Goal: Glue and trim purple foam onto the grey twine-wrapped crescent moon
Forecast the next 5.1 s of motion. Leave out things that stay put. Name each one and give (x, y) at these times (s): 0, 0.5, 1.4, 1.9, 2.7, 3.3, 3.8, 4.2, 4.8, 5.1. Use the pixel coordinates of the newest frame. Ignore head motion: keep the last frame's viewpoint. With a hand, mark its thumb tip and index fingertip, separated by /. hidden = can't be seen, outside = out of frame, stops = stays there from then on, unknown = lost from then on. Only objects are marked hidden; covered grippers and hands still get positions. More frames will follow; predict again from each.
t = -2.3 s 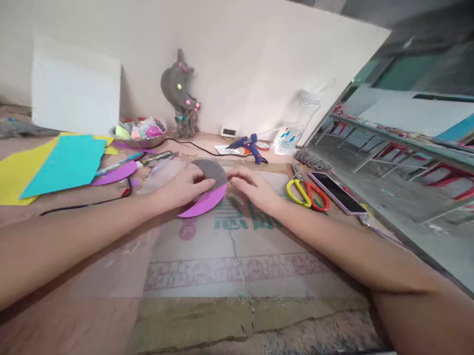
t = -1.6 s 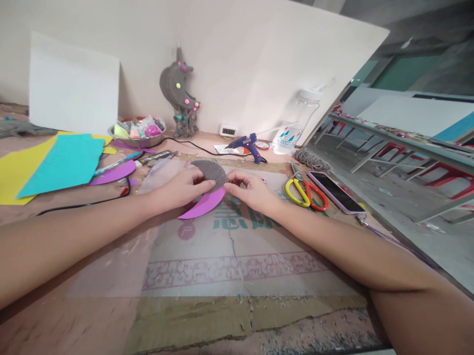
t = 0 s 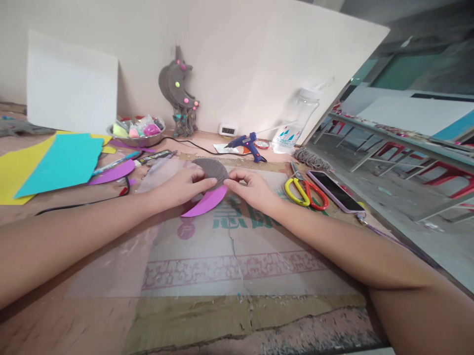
small metal thread snips: hidden hidden hidden hidden hidden hidden (240, 176) (247, 160) (235, 197) (227, 201)
right hand: (225, 181)/(229, 188) (227, 178)/(229, 183) (229, 175)/(229, 182) (229, 175)/(229, 182) (230, 173)/(228, 180) (224, 181)/(225, 191) (245, 178)/(245, 175) (249, 161)/(246, 164) (232, 203)/(228, 189) (230, 200)/(224, 195)

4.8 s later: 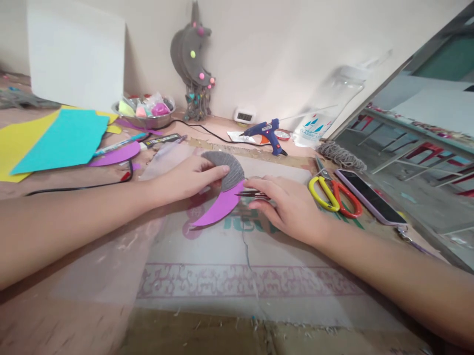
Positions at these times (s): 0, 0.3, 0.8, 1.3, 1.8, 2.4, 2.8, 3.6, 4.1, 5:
small metal thread snips: (253, 194) (243, 199) (242, 200) (246, 193) (246, 194) (245, 194) (244, 195) (246, 194) (244, 195) (242, 197)
right hand: (250, 201)/(244, 183) (248, 198)/(239, 191) (241, 212)/(236, 191) (246, 201)/(241, 181) (243, 201)/(244, 189) (242, 202)/(245, 191) (243, 202)/(246, 194) (242, 201)/(245, 191) (243, 201)/(244, 193) (245, 205)/(245, 195)

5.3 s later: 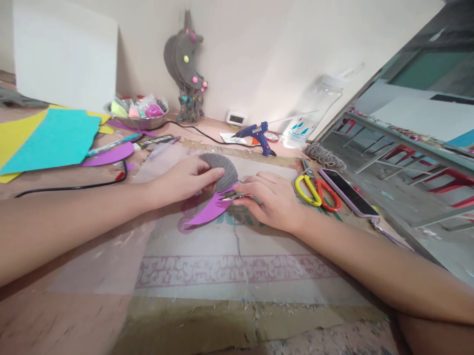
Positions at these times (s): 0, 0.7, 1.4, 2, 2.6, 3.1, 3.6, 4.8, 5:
purple foam crescent half wrapped in grey twine: (226, 187) (225, 187) (231, 181) (233, 178) (233, 179) (233, 179) (234, 178) (229, 184) (229, 184)
small metal thread snips: (234, 196) (236, 189) (253, 183) (254, 179) (254, 179) (254, 181) (254, 179) (239, 187) (239, 187)
left hand: (226, 172)/(209, 191) (227, 173)/(209, 192) (226, 167)/(213, 187) (225, 181)/(216, 190) (229, 181)/(215, 192) (225, 183)/(211, 193) (230, 182)/(215, 193) (226, 174)/(209, 191) (226, 175)/(210, 192)
right hand: (236, 204)/(235, 191) (235, 196)/(237, 187) (236, 185)/(237, 191) (239, 180)/(239, 188) (239, 181)/(238, 188) (238, 182)/(237, 188) (239, 181)/(239, 188) (241, 191)/(241, 182) (240, 190)/(241, 183)

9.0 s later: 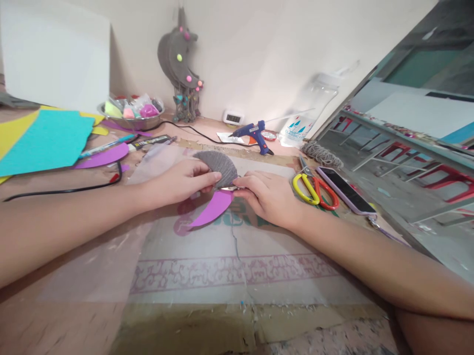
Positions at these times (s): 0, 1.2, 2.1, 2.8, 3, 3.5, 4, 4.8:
small metal thread snips: (233, 188) (232, 191) (251, 179) (251, 178) (250, 180) (251, 180) (238, 188) (236, 190)
right hand: (236, 194)/(236, 185) (235, 197)/(235, 188) (237, 181)/(245, 191) (237, 181)/(245, 191) (236, 182)/(245, 192) (237, 183)/(244, 191) (237, 195)/(234, 182) (235, 196)/(239, 186)

